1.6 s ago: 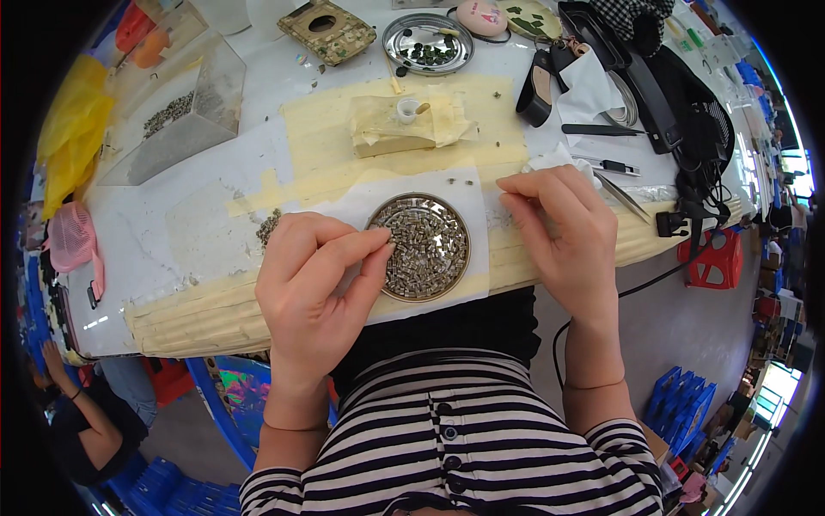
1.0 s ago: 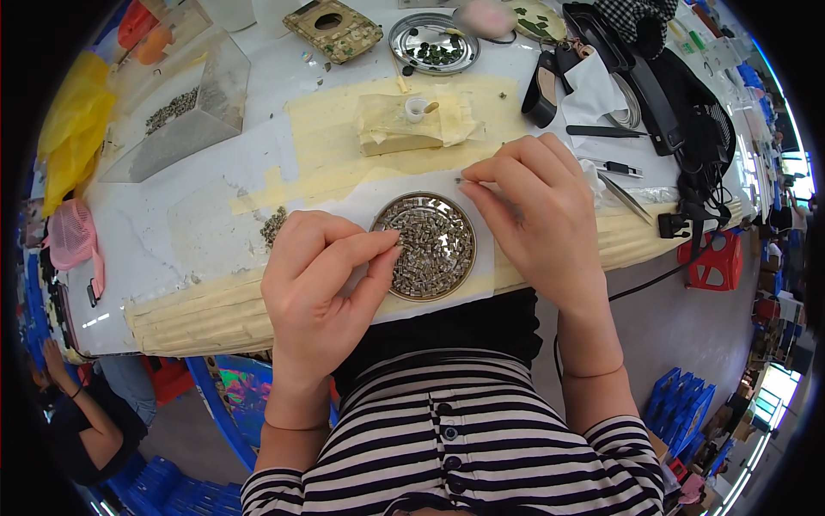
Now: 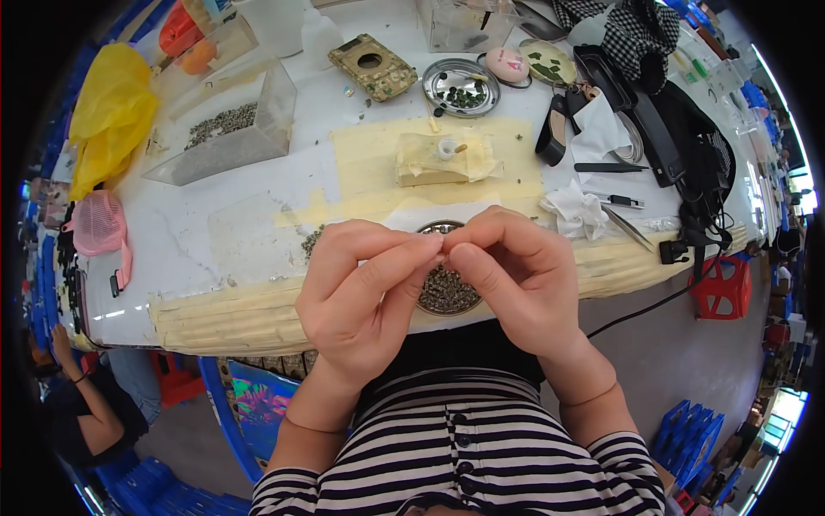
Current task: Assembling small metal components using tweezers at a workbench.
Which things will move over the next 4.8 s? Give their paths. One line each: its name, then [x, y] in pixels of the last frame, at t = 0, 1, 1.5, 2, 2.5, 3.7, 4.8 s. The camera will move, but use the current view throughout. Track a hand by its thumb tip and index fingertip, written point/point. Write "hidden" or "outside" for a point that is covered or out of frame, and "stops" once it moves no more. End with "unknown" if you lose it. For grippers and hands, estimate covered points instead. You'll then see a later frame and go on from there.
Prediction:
silver utility knife with black end: [616, 200] [616, 200] [616, 200] [612, 201] [656, 163] [444, 314] [458, 245]
tiny metal component: [438, 250] [440, 252] [425, 262] [402, 252] [420, 252] stops
left hand: [434, 263]/[433, 239] [431, 267]/[433, 242] [413, 270]/[418, 254] [394, 264]/[391, 248] [404, 268]/[405, 250] [415, 268]/[417, 248] [410, 263]/[413, 248]
right hand: [452, 257]/[442, 246] [446, 257]/[450, 255] [520, 241]/[527, 230] [625, 207]/[624, 192] [656, 200]/[654, 185] [455, 270]/[436, 246] [416, 273]/[476, 245]

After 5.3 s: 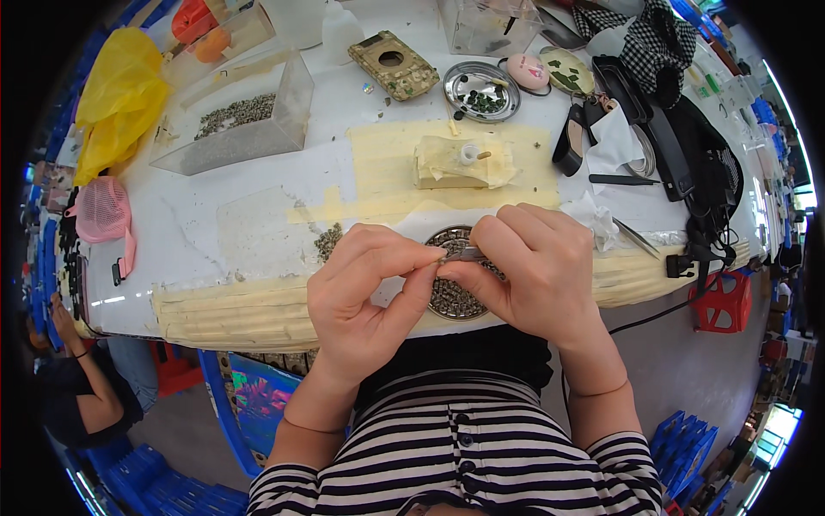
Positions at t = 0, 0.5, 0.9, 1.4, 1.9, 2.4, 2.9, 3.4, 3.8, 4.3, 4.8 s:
silver utility knife with black end: [472, 253] [481, 264] [481, 257] [486, 253] [490, 258] [488, 262] [487, 266] [495, 306] [492, 296] [481, 256] [482, 258]
right hand: [435, 273]/[493, 252] [442, 282]/[493, 267] [448, 270]/[507, 256] [456, 265]/[512, 253] [460, 273]/[513, 256] unknown

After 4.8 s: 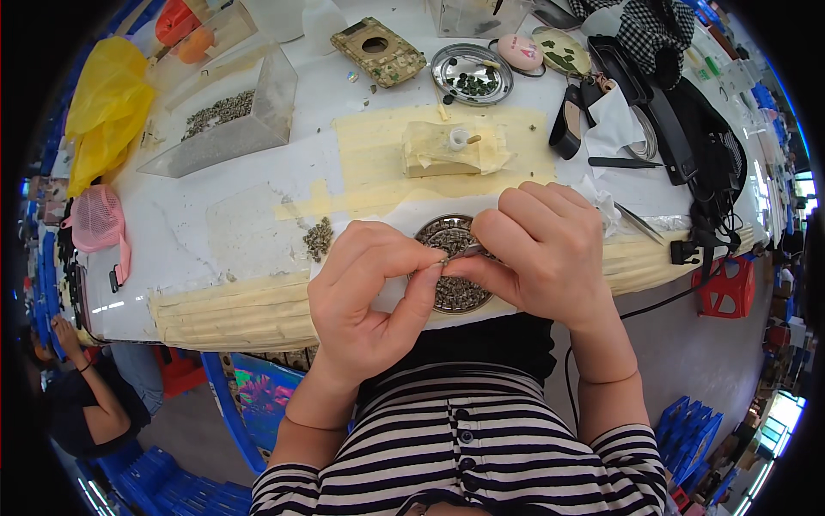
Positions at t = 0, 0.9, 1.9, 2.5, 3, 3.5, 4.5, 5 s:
right hand: [444, 267]/[498, 243] [424, 273]/[485, 249] [442, 272]/[501, 246] [459, 269]/[511, 239] [467, 268]/[515, 243] [466, 259]/[516, 239] [452, 270]/[507, 244] [448, 265]/[504, 244]

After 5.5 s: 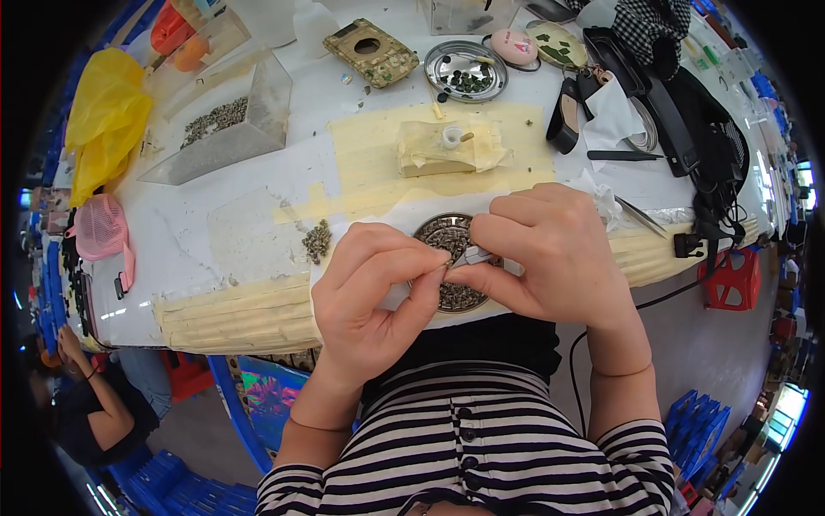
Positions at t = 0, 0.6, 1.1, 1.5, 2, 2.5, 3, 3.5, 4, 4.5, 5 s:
silver utility knife with black end: [478, 255] [500, 306] [506, 311] [508, 309] [501, 312] [495, 297] [452, 241] [451, 237] [452, 239] [460, 249] [461, 245]
tiny metal component: [447, 263] [421, 258] [415, 262] [414, 261] [409, 253] [411, 245] [414, 248] [419, 247] [422, 249] [427, 256] [428, 255]
left hand: [431, 267]/[436, 256] [411, 265]/[412, 258] [416, 275]/[418, 267] [418, 275]/[413, 265] [410, 265]/[404, 255] [405, 259]/[398, 249] [405, 262]/[404, 247] [407, 260]/[408, 245] [411, 261]/[411, 244] [418, 262]/[417, 249] [418, 262]/[417, 250]
right hand: [453, 280]/[503, 252] [434, 269]/[435, 248] [437, 268]/[426, 249] [441, 270]/[421, 248] [446, 266]/[408, 243] [440, 273]/[422, 225] [410, 271]/[472, 237] [414, 266]/[476, 236] [416, 268]/[476, 239] [426, 276]/[482, 252] [426, 276]/[483, 247]

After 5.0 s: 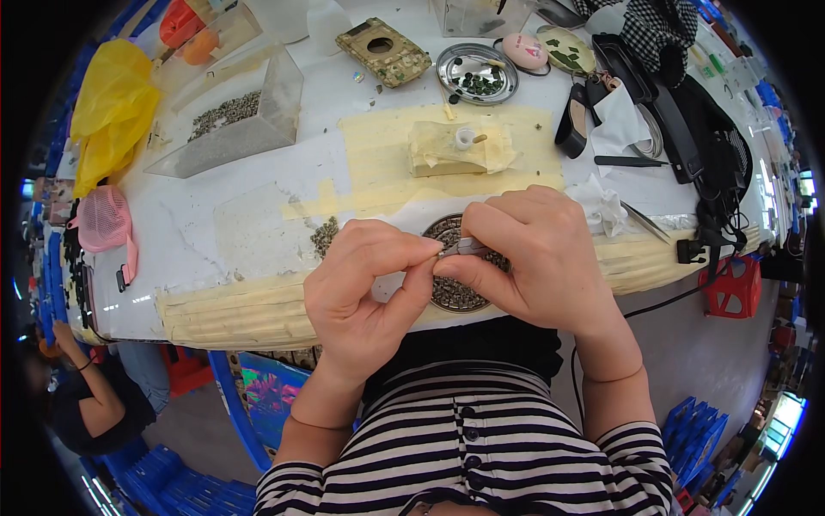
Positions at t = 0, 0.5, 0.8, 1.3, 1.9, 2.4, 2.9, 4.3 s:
silver utility knife with black end: [469, 245] [458, 245] [455, 244] [464, 247] [467, 249] [489, 314] [493, 304] [469, 240]
tiny metal component: [437, 254] [426, 251] [425, 250] [431, 253] [434, 255] [406, 237] [410, 238] [436, 250]
left hand: [426, 262]/[427, 249] [417, 266]/[417, 253] [417, 265]/[415, 250] [420, 265]/[422, 250] [420, 265]/[422, 251] [403, 251]/[397, 235] [405, 252]/[407, 237] [424, 259]/[430, 236]
right hand: [434, 276]/[490, 248] [424, 274]/[477, 245] [420, 271]/[475, 245] [427, 273]/[480, 251] [431, 273]/[483, 252] [442, 271]/[410, 225] [465, 265]/[416, 220] [432, 270]/[491, 233]

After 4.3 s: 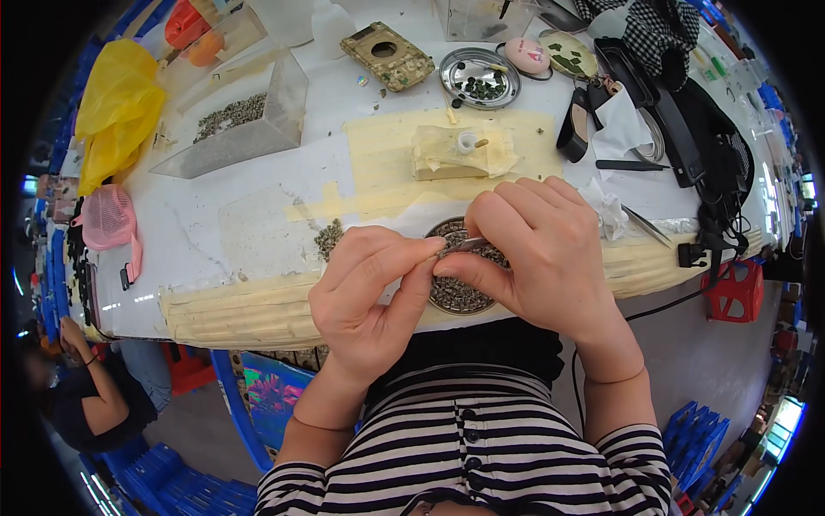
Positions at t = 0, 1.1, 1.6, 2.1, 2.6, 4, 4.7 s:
silver utility knife with black end: [470, 243] [471, 245] [473, 263] [482, 246] [489, 264] [622, 222] [622, 222]
tiny metal component: [438, 253] [437, 257] [441, 262] [447, 258] [453, 259] [420, 251] [423, 249]
left hand: [427, 261]/[432, 238] [425, 264]/[432, 244] [430, 269]/[437, 246] [432, 265]/[440, 245] [439, 261]/[449, 245] [409, 261]/[411, 253] [418, 259]/[419, 249]
right hand: [434, 272]/[492, 236] [432, 267]/[493, 239] [438, 293]/[486, 256] [450, 267]/[504, 238] [464, 295]/[509, 255] [559, 209]/[568, 205] [452, 267]/[442, 241]

